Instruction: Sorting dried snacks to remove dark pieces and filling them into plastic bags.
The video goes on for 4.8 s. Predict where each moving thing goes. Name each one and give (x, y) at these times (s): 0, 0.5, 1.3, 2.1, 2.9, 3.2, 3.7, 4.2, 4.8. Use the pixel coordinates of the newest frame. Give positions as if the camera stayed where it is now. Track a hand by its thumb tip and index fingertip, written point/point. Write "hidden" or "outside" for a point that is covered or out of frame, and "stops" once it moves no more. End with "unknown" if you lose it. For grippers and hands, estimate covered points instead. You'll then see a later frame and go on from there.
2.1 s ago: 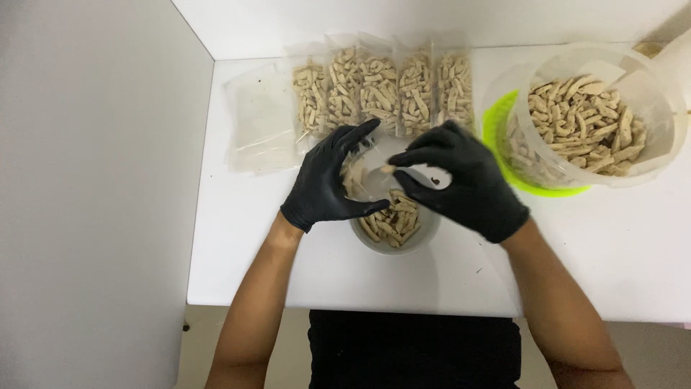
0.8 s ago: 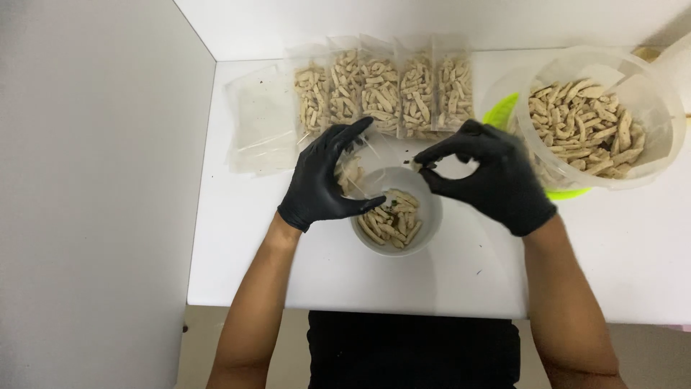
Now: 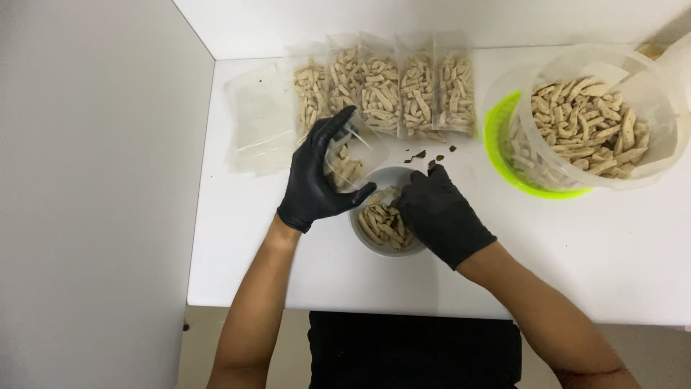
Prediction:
clear plastic zip bag of snacks: (352, 160) (366, 176) (355, 165) (337, 156) (365, 175) (354, 168) (356, 165) (369, 174) (338, 157)
left hand: (381, 186)/(357, 118) (392, 208)/(381, 124) (387, 196)/(363, 119) (365, 180)/(339, 117) (390, 207)/(376, 125) (383, 197)/(364, 113) (385, 192)/(358, 118) (392, 206)/(379, 121) (368, 184)/(338, 107)
right hand: (396, 203)/(404, 200) (406, 181)/(407, 162) (390, 210)/(386, 179) (396, 191)/(398, 191) (405, 162)/(423, 139) (403, 160)/(404, 147) (371, 206)/(372, 178) (407, 159)/(423, 139) (393, 214)/(395, 191)

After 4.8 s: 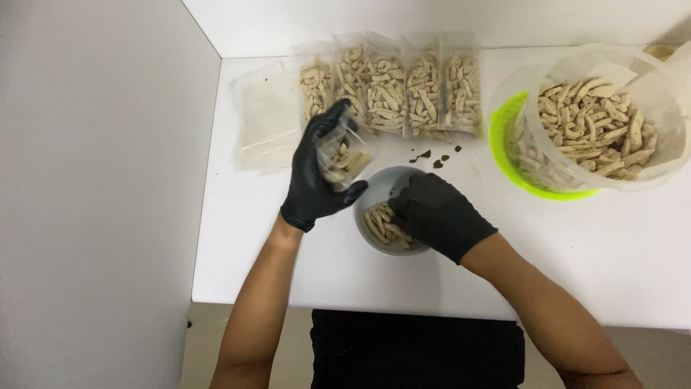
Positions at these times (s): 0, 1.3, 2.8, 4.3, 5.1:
clear plastic zip bag of snacks: (344, 156) (341, 157) (346, 153) (547, 163) (392, 129)
left hand: (374, 183)/(345, 106) (375, 174)/(353, 109) (380, 191)/(312, 106) (386, 193)/(345, 124) (364, 157)/(350, 119)
right hand: (397, 213)/(399, 191) (417, 160)/(418, 143) (366, 183)/(362, 182) (578, 202)/(587, 207) (451, 158)/(436, 111)

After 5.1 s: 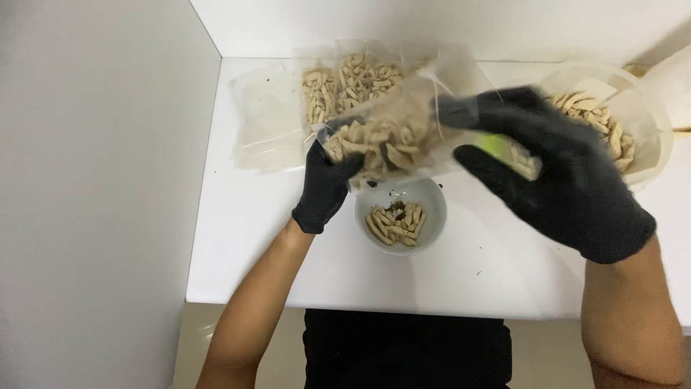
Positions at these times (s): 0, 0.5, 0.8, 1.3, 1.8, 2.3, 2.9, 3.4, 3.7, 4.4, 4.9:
clear plastic zip bag of snacks: (397, 132) (398, 134) (391, 127) (389, 117) (364, 102) (371, 120) (358, 157) (367, 172) stops
left hand: (366, 159)/(352, 122) (357, 155)/(341, 121) (357, 155)/(340, 119) (347, 148)/(330, 117) (323, 131)/(322, 110) (336, 134)/(312, 92) (381, 184)/(341, 113) (388, 212)/(382, 126) (390, 207)/(382, 123) (386, 204)/(381, 124) (389, 212)/(383, 128)
right hand: (459, 158)/(448, 113) (443, 176)/(440, 144) (448, 166)/(450, 125) (443, 157)/(460, 109) (406, 207)/(395, 177) (415, 152)/(426, 151) (363, 191)/(361, 190) (396, 207)/(391, 181) (384, 212)/(381, 179) (380, 213)/(377, 181) (404, 217)/(405, 199)

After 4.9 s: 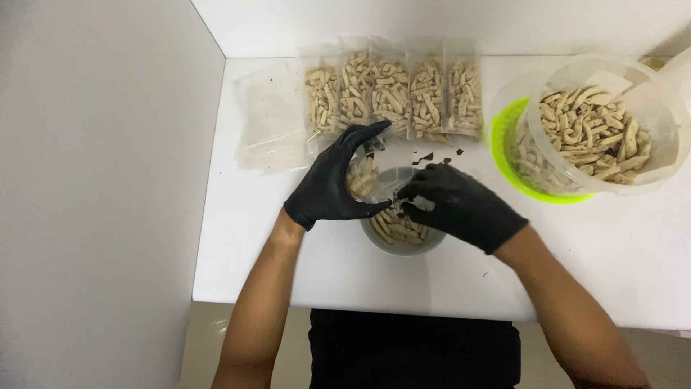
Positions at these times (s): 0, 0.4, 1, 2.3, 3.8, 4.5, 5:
clear plastic zip bag of snacks: (369, 173) (375, 175) (356, 161) (370, 174) (374, 178) (370, 169) (366, 170)
left hand: (393, 213)/(386, 127) (396, 207)/(388, 128) (383, 192)/(363, 118) (390, 217)/(375, 121) (403, 209)/(386, 124) (395, 202)/(376, 118) (399, 177)/(371, 114)
right hand: (410, 217)/(411, 199) (405, 173)/(401, 161) (421, 209)/(420, 199) (408, 191)/(405, 183) (424, 156)/(435, 137) (412, 206)/(414, 195) (420, 167)/(429, 153)

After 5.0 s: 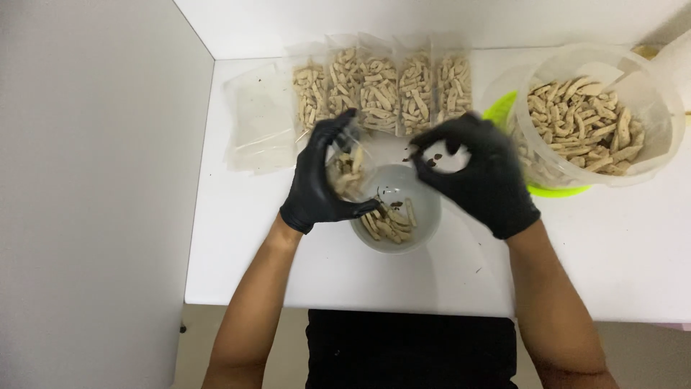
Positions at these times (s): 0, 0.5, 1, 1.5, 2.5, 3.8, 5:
left hand: (384, 174)/(353, 111) (385, 203)/(359, 111) (384, 189)/(361, 128) (387, 190)/(358, 115) (383, 215)/(368, 122) (385, 203)/(366, 116) (390, 204)/(369, 116)
right hand: (407, 163)/(415, 149) (371, 157)/(367, 139) (403, 207)/(410, 197) (390, 208)/(394, 199) (373, 179)/(371, 157) (380, 173)/(381, 159) (375, 176)/(384, 156)

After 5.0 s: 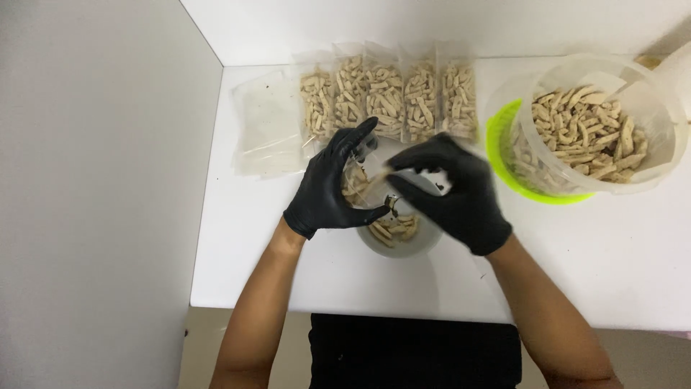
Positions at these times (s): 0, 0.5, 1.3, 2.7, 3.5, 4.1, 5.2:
clear plastic zip bag of snacks: (363, 178) (362, 179) (366, 181) (349, 165) (354, 170) (352, 154) (385, 162)
left hand: (396, 208)/(376, 122) (395, 184)/(374, 121) (393, 211)/(377, 126) (381, 203)/(356, 122) (388, 199)/(361, 111) (371, 213)/(367, 165) (397, 225)/(386, 154)
right hand: (381, 180)/(390, 161) (381, 208)/(378, 183) (378, 184)/(381, 168) (381, 213)/(375, 191) (380, 155)/(372, 142) (363, 159)/(379, 155) (397, 153)/(413, 145)

